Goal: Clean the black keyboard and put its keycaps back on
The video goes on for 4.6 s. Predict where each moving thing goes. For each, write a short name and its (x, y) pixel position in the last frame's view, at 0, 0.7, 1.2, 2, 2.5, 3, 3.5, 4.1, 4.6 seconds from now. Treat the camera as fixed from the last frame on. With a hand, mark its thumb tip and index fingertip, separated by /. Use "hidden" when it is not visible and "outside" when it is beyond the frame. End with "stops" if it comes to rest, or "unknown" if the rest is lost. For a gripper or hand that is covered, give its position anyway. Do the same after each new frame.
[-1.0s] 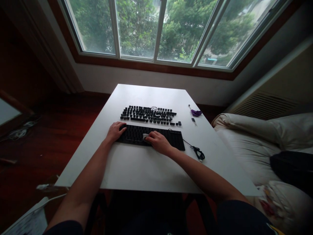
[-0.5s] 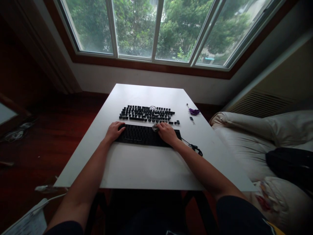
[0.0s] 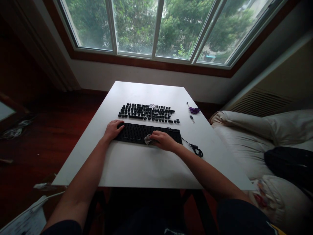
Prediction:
grey cleaning cloth: (148, 139) (158, 130) (152, 150) (162, 128) (178, 127) (153, 148) (172, 130) (176, 130) (160, 148)
right hand: (154, 139)/(151, 137) (163, 133)/(159, 131) (158, 148)/(154, 147) (167, 131)/(161, 128) (182, 129)/(177, 126) (161, 149)/(153, 148) (177, 133)/(171, 129) (180, 135)/(175, 130) (168, 152)/(160, 149)

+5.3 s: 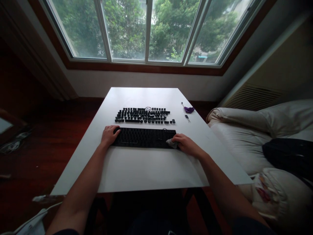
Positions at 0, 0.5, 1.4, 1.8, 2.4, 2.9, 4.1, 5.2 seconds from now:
grey cleaning cloth: (172, 143) (159, 129) (149, 128) (131, 141) (122, 140) (116, 150) (113, 132) (112, 128)
left hand: (119, 130)/(120, 127) (119, 130)/(120, 127) (119, 130)/(119, 127) (119, 129)/(120, 126) (119, 129)/(120, 126) (117, 129)/(119, 126) (108, 131)/(112, 125) (109, 129)/(112, 125)
right hand: (180, 143)/(171, 143) (166, 131)/(160, 128) (152, 130)/(147, 128) (138, 141)/(133, 141) (128, 142)/(124, 142) (121, 147)/(116, 147) (119, 132)/(112, 132) (115, 127)/(110, 126)

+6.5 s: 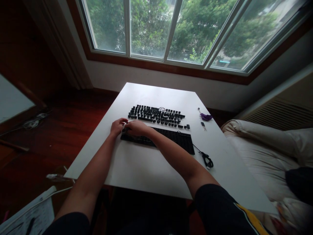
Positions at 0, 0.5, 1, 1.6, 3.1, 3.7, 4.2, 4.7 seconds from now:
grey cleaning cloth: (126, 130) (134, 133) (128, 132) (127, 143) (157, 144) (183, 147) (176, 143) (171, 136)
left hand: (123, 125)/(128, 121) (125, 123)/(128, 121) (127, 123)/(129, 121) (133, 128)/(133, 123) (133, 128)/(134, 124) (133, 128)/(134, 124) (136, 128)/(135, 123) (139, 130)/(137, 123)
right hand: (129, 132)/(128, 130) (133, 132)/(133, 131) (132, 133)/(130, 131) (129, 144)/(127, 141) (158, 145)/(154, 142) (184, 146)/(180, 144) (178, 145)/(174, 141) (173, 137)/(172, 135)

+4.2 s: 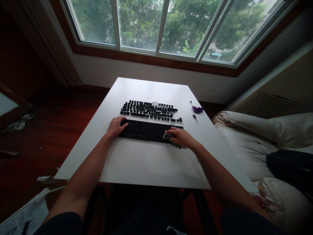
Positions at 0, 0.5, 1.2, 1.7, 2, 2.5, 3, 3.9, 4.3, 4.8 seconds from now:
grey cleaning cloth: (168, 136) (163, 130) (163, 124) (165, 137) (172, 124) (173, 130) (171, 137) (167, 137) (167, 137) (170, 138)
right hand: (170, 138)/(165, 134) (165, 131)/(164, 129) (167, 127)/(162, 126) (169, 136)/(162, 136) (178, 124)/(172, 123) (178, 130)/(172, 130) (178, 138)/(170, 137) (170, 137)/(163, 135) (169, 137)/(165, 135) (170, 140)/(166, 138)

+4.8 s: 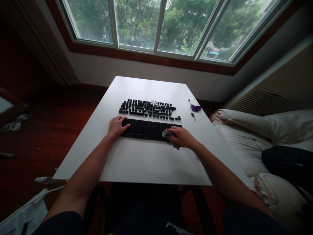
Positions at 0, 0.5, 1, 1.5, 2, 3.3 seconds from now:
grey cleaning cloth: (168, 136) (180, 142) (176, 142) (173, 144) (174, 145) (159, 124)
right hand: (169, 138)/(165, 136) (180, 140)/(176, 138) (178, 142)/(173, 140) (176, 145)/(171, 142) (176, 145)/(170, 143) (160, 122)/(159, 122)

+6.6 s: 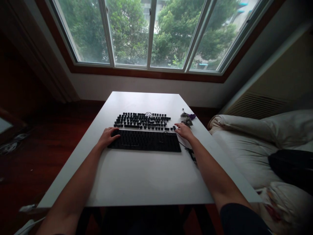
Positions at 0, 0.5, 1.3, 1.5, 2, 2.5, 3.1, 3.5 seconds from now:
black keycap: (174, 128) (176, 125) (178, 139) (179, 139) (179, 144) stops
right hand: (176, 129)/(174, 125) (175, 128)/(175, 124) (180, 138)/(177, 136) (181, 140)/(178, 136) (180, 147)/(178, 141) (180, 147)/(177, 141) (179, 147)/(176, 142) (181, 143)/(179, 139)

